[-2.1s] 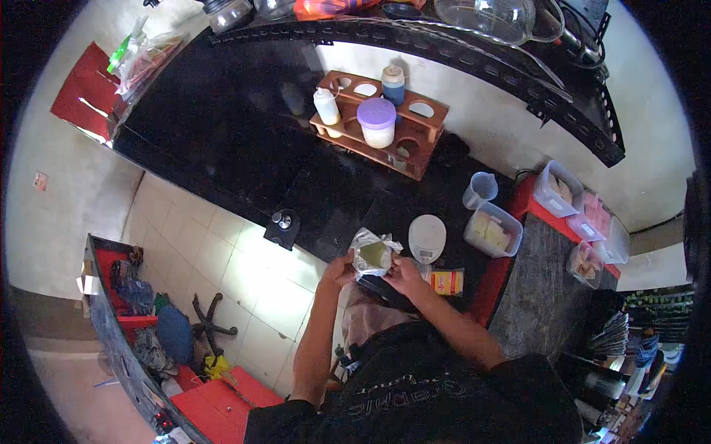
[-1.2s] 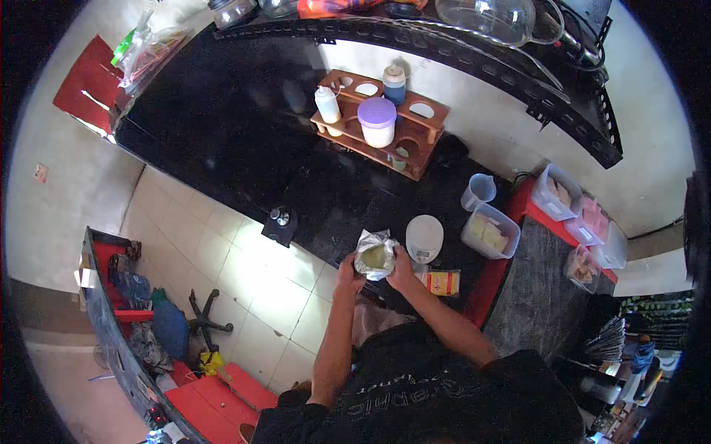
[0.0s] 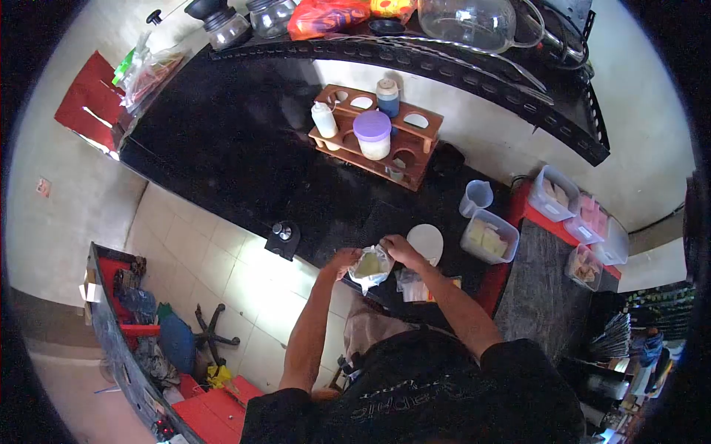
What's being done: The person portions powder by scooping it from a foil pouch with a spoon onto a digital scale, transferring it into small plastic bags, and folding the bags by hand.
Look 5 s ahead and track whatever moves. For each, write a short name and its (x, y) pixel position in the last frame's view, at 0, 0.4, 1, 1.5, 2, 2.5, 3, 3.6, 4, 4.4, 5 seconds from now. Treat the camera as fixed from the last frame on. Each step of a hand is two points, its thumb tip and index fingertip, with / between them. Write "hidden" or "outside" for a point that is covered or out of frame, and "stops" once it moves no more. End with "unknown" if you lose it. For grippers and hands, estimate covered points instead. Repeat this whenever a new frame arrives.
silver foil pouch of green powder: (371, 268) (430, 320) (375, 282) (377, 284) (373, 281) (374, 282) (374, 287) (379, 289) (374, 286) (365, 279) (373, 288)
left hand: (362, 255)/(364, 259) (384, 305)/(383, 311) (356, 287)/(362, 286) (357, 288)/(366, 280) (356, 286)/(370, 278) (368, 285)/(354, 279) (362, 281)/(357, 281) (365, 273)/(364, 273) (364, 272)/(359, 270) (372, 287)/(358, 290) (351, 302)/(350, 309)
right hand: (377, 245)/(381, 252) (410, 305)/(418, 299) (387, 283)/(382, 283) (388, 281)/(381, 279) (384, 279)/(377, 273) (382, 277)/(393, 272) (387, 278)/(394, 272) (388, 274)/(392, 261) (382, 271)/(384, 264) (382, 272)/(389, 270) (429, 288)/(435, 286)

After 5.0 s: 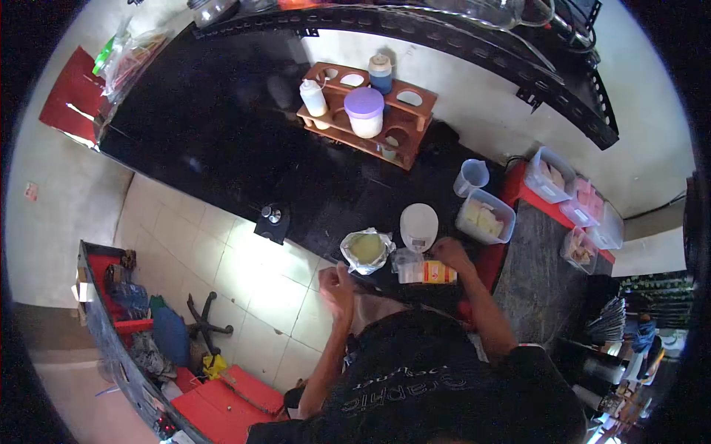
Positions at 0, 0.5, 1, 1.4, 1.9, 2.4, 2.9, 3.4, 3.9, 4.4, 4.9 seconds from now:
small clear plastic bag: (407, 256) (410, 255) (415, 262) (407, 265) (389, 275) (388, 283) (382, 284) (376, 286) (375, 289) (369, 290) (359, 286)
left hand: (342, 265)/(342, 273) (386, 285)/(389, 278) (414, 263)/(412, 258) (402, 264)/(402, 265) (391, 279)/(383, 278) (399, 292)/(392, 263) (390, 289)/(379, 271) (386, 293)/(377, 275) (381, 296)/(374, 279) (375, 298)/(366, 280) (369, 295)/(353, 278)
right hand: (425, 252)/(431, 251) (425, 249)/(428, 249) (418, 262)/(420, 257) (408, 270)/(409, 268) (394, 270)/(399, 263) (393, 276)/(396, 274) (397, 290)/(388, 277) (386, 291)/(383, 286) (383, 292)/(378, 283) (373, 287)/(370, 283) (375, 233)/(377, 224)

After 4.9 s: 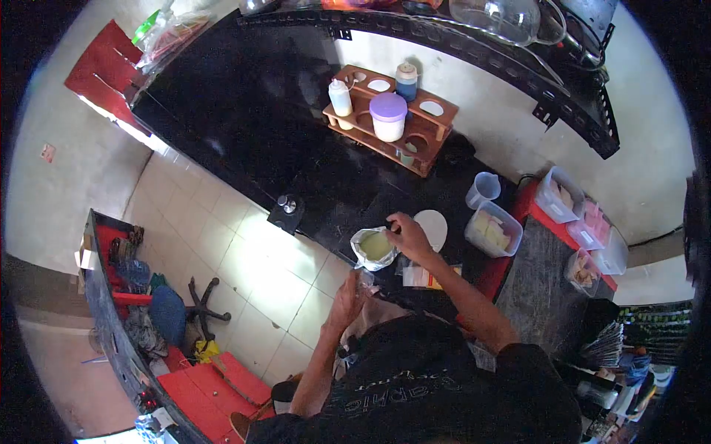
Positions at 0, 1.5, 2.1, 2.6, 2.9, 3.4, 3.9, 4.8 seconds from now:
small clear plastic bag: (367, 280) (356, 279) (353, 269) (362, 247) (371, 240) (374, 243) (326, 251) (350, 274)
left hand: (375, 290)/(361, 272) (361, 287)/(350, 267) (363, 275)/(349, 260) (367, 252)/(357, 237) (376, 247)/(366, 230) (378, 247)/(368, 229) (335, 256)/(332, 244) (360, 277)/(349, 265)
right hand: (387, 232)/(390, 223) (383, 236)/(388, 235) (394, 231)/(395, 233) (402, 217)/(400, 224) (400, 218)/(400, 224) (392, 231)/(396, 227) (390, 234)/(393, 232) (384, 237)/(387, 237)

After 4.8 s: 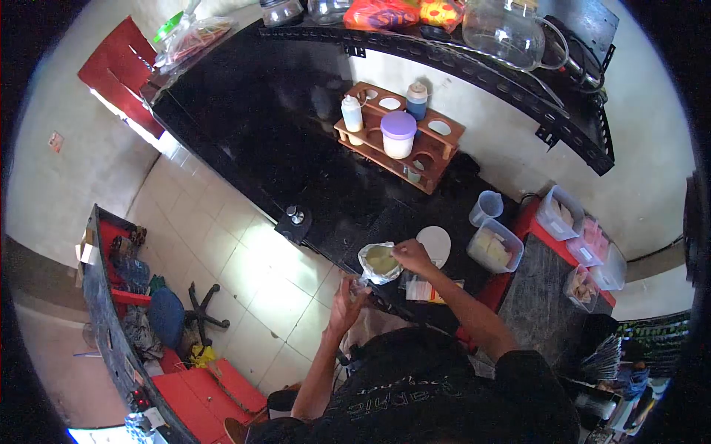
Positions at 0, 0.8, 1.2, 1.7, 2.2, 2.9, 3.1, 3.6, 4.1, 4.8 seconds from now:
small clear plastic bag: (359, 286) (369, 264) (377, 258) (381, 257) (370, 263) (355, 271) (362, 278) (367, 274) (378, 261) (366, 261)
white plastic spoon: (388, 258) (393, 243) (393, 244) (392, 248) (393, 236) (392, 257) (391, 259) (390, 258) (391, 250) (396, 232)
left hand: (369, 290)/(357, 278) (376, 270)/(366, 257) (382, 265)/(373, 248) (385, 264)/(377, 248) (377, 264)/(367, 251) (364, 273)/(356, 262) (370, 280)/(362, 270) (374, 279)/(363, 266) (382, 269)/(371, 252) (375, 265)/(363, 250)
right hand: (391, 253)/(394, 253) (412, 234)/(410, 239) (412, 235)/(409, 242) (396, 251)/(398, 248) (412, 235)/(413, 232) (393, 258)/(398, 259) (396, 259)/(399, 260) (403, 248)/(406, 252) (407, 241)/(407, 246) (413, 230)/(415, 230)

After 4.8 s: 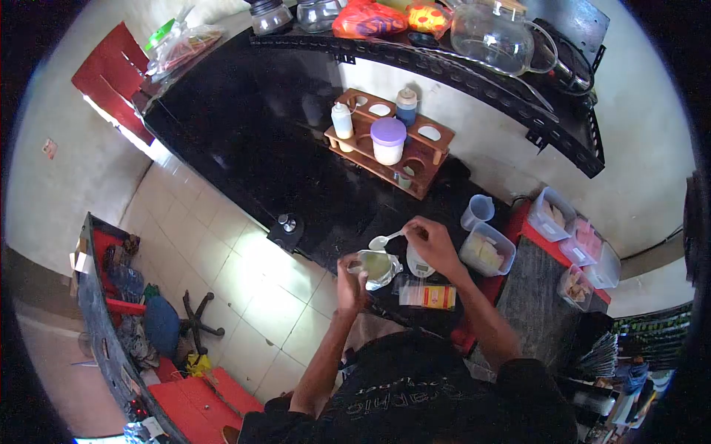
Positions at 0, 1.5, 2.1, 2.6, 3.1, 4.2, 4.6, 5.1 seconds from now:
small clear plastic bag: (358, 268) (429, 251) (434, 258) (434, 258) (434, 258) (432, 249) (427, 284) (401, 292)
left hand: (367, 271)/(355, 257) (342, 298)/(342, 290) (371, 305)/(362, 284) (297, 295)/(304, 281) (343, 321)/(329, 303) (390, 299)/(389, 290) (416, 282)/(414, 272) (394, 292)/(391, 285)
right hand: (404, 236)/(406, 236) (437, 245)/(436, 244) (402, 292)/(390, 294) (323, 381)/(294, 353) (346, 288)/(334, 273) (435, 254)/(435, 249) (441, 276)/(441, 269) (410, 290)/(411, 284)

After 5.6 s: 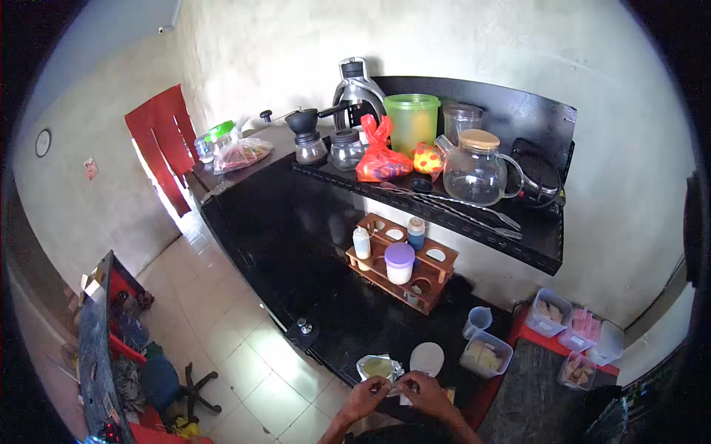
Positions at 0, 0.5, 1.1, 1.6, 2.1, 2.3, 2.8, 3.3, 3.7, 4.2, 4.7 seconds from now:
small clear plastic bag: (394, 387) (395, 377) (411, 382) (497, 360) hidden hidden hidden hidden hidden hidden hidden
small clear plastic bag: hidden hidden hidden (409, 391) (409, 391) (409, 391) (401, 394) (387, 394) (377, 405) (375, 376) (398, 373)
left hand: (389, 388)/(387, 385) (389, 374)/(387, 371) (403, 379)/(403, 377) (362, 389)/(368, 389) (382, 399)/(387, 398) (378, 399)/(382, 398) (398, 409)/(392, 402) (379, 403)/(376, 399) (376, 407)/(376, 403) (361, 387)/(357, 380) (394, 380)/(391, 380)
right hand: (401, 388)/(403, 384) (404, 376)/(406, 372) (421, 381)/(419, 379) (495, 349)/(494, 351) (417, 391)/(421, 387) (420, 387)/(425, 385) (416, 400)/(417, 392) (404, 403)/(405, 397) (396, 400)/(393, 403) (393, 375)/(389, 379) (396, 390)/(399, 384)

